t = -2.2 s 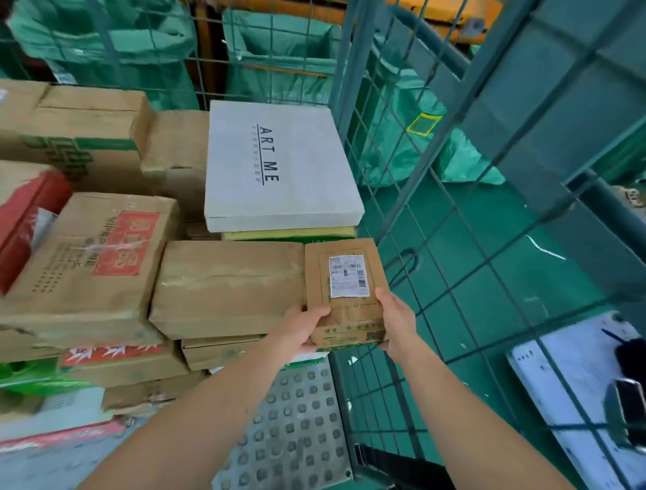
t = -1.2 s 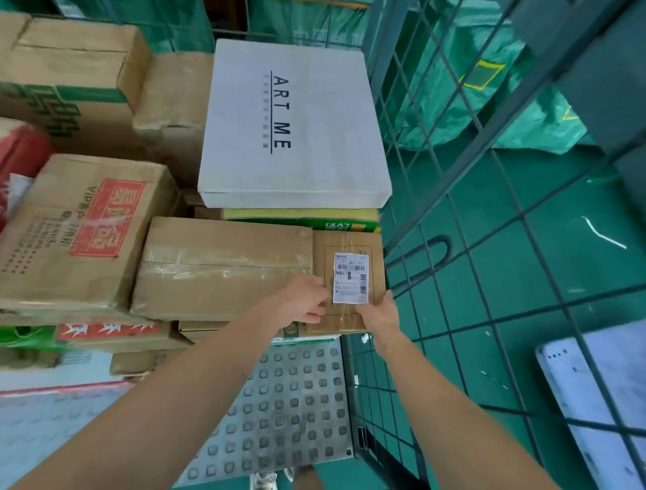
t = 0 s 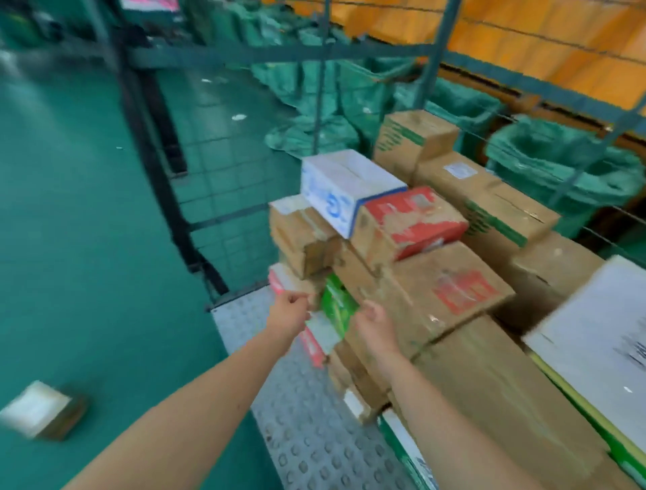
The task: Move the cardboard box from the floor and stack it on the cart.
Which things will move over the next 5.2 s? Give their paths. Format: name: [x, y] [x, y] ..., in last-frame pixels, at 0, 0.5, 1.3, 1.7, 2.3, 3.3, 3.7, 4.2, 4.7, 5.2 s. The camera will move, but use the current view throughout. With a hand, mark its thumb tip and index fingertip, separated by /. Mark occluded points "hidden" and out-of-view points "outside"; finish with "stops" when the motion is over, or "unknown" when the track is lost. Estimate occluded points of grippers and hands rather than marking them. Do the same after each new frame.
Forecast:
left hand: [303, 303]/[311, 299] outside outside outside unknown
right hand: [353, 315]/[359, 304] [61, 331]/[87, 308] outside outside unknown

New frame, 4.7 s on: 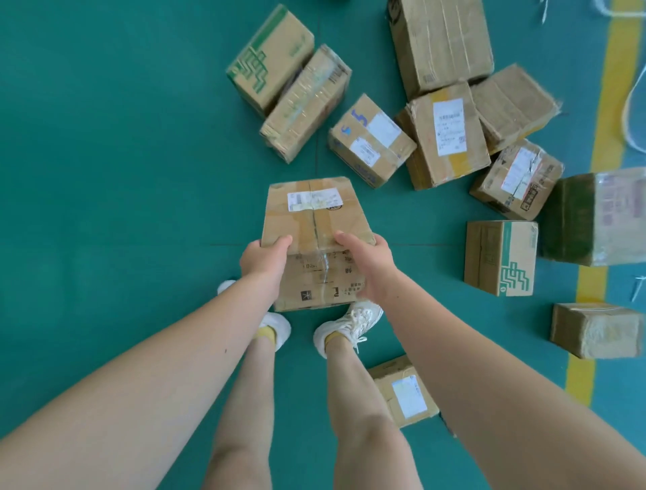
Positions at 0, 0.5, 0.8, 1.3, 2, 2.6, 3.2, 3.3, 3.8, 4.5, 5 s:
taped cardboard box with shipping label: [315, 242] outside hidden hidden hidden hidden hidden hidden hidden hidden hidden
left hand: [287, 236]/[274, 244] outside unknown

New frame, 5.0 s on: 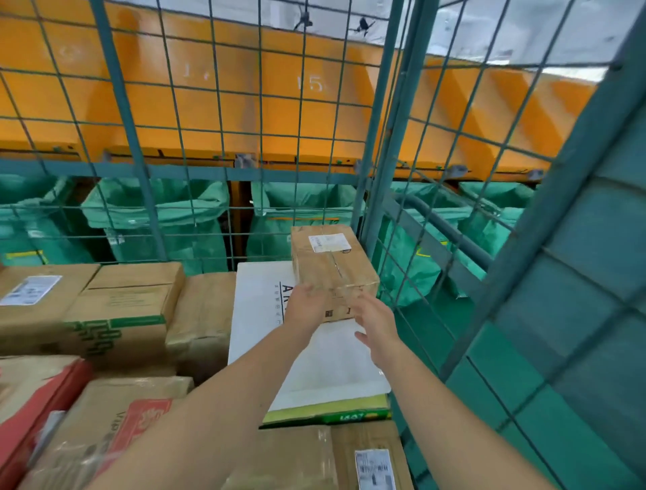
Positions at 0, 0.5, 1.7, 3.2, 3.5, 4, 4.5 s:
taped cardboard box with shipping label: [332, 269] [265, 334] hidden hidden hidden hidden hidden
left hand: [327, 290]/[334, 292] outside unknown
right hand: [349, 299]/[349, 295] outside unknown

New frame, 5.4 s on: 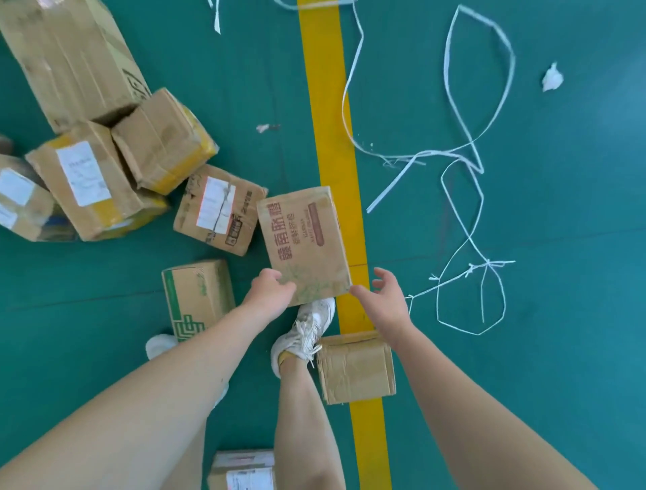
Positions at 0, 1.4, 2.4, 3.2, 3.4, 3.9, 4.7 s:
cardboard box with red and green print: [304, 243] [213, 297] hidden hidden hidden hidden hidden
left hand: [295, 285]/[288, 278] [119, 273]/[138, 275] unknown
right hand: [349, 281]/[374, 266] [209, 303]/[282, 308] unknown

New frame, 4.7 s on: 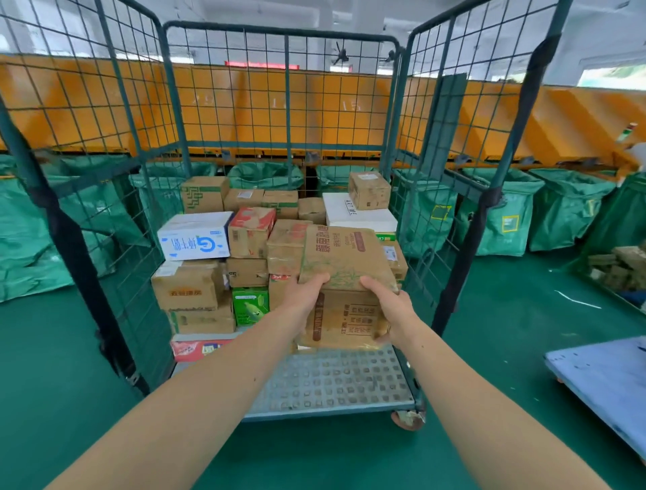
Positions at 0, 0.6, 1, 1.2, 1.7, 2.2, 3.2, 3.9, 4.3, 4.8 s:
cardboard box with red and green print: [343, 287] [351, 219] [344, 198] [342, 192] [343, 191] [340, 184] [342, 188] [342, 188] hidden hidden
left hand: [328, 273]/[305, 275] [341, 205]/[324, 214] [336, 185]/[325, 193] [335, 181]/[324, 188] [341, 184]/[335, 191] [336, 181]/[326, 186] [344, 183]/[343, 186] [406, 247]/[412, 245] [498, 376]/[511, 380] unknown
right hand: [361, 278]/[384, 291] [360, 206]/[372, 216] [352, 186]/[362, 195] [350, 181]/[356, 189] [351, 186]/[356, 182] [348, 182]/[349, 179] [358, 189]/[363, 183] [413, 261]/[432, 263] [496, 430]/[536, 455] unknown

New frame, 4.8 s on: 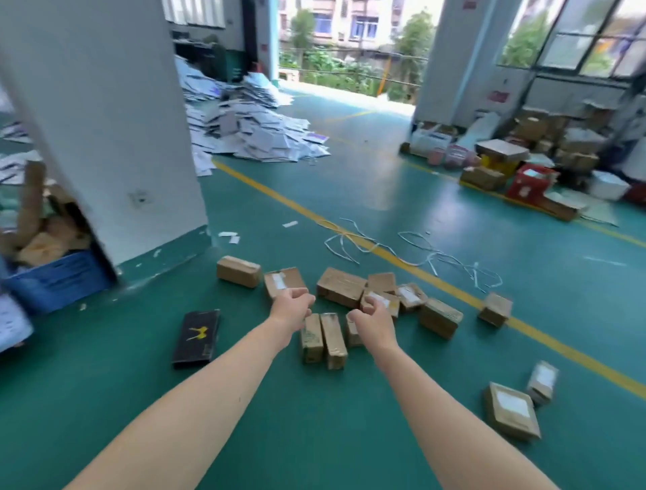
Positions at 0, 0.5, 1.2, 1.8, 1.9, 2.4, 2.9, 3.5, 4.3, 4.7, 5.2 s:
wide flat taped cardboard box: [341, 286] [341, 286] [341, 286] [341, 286] [341, 286] [341, 286] [335, 282] [343, 278] [350, 223] [346, 202] [348, 222]
left hand: [311, 298]/[308, 292] [379, 256]/[375, 256] [374, 204]/[370, 206] [367, 218]/[364, 220] [365, 226]/[361, 229] [354, 278]/[348, 282] [352, 290]/[346, 300] [340, 268]/[334, 290] [353, 216]/[349, 232] [364, 191]/[358, 215] [385, 214]/[385, 245]
right hand: [349, 313]/[362, 297] [409, 259]/[421, 254] [392, 205]/[397, 200] [382, 213]/[380, 211] [378, 221]/[376, 219] [362, 268]/[360, 265] [357, 279]/[357, 276] [350, 265]/[357, 267] [367, 205]/[371, 210] [372, 178]/[369, 185] [376, 185]/[369, 195]

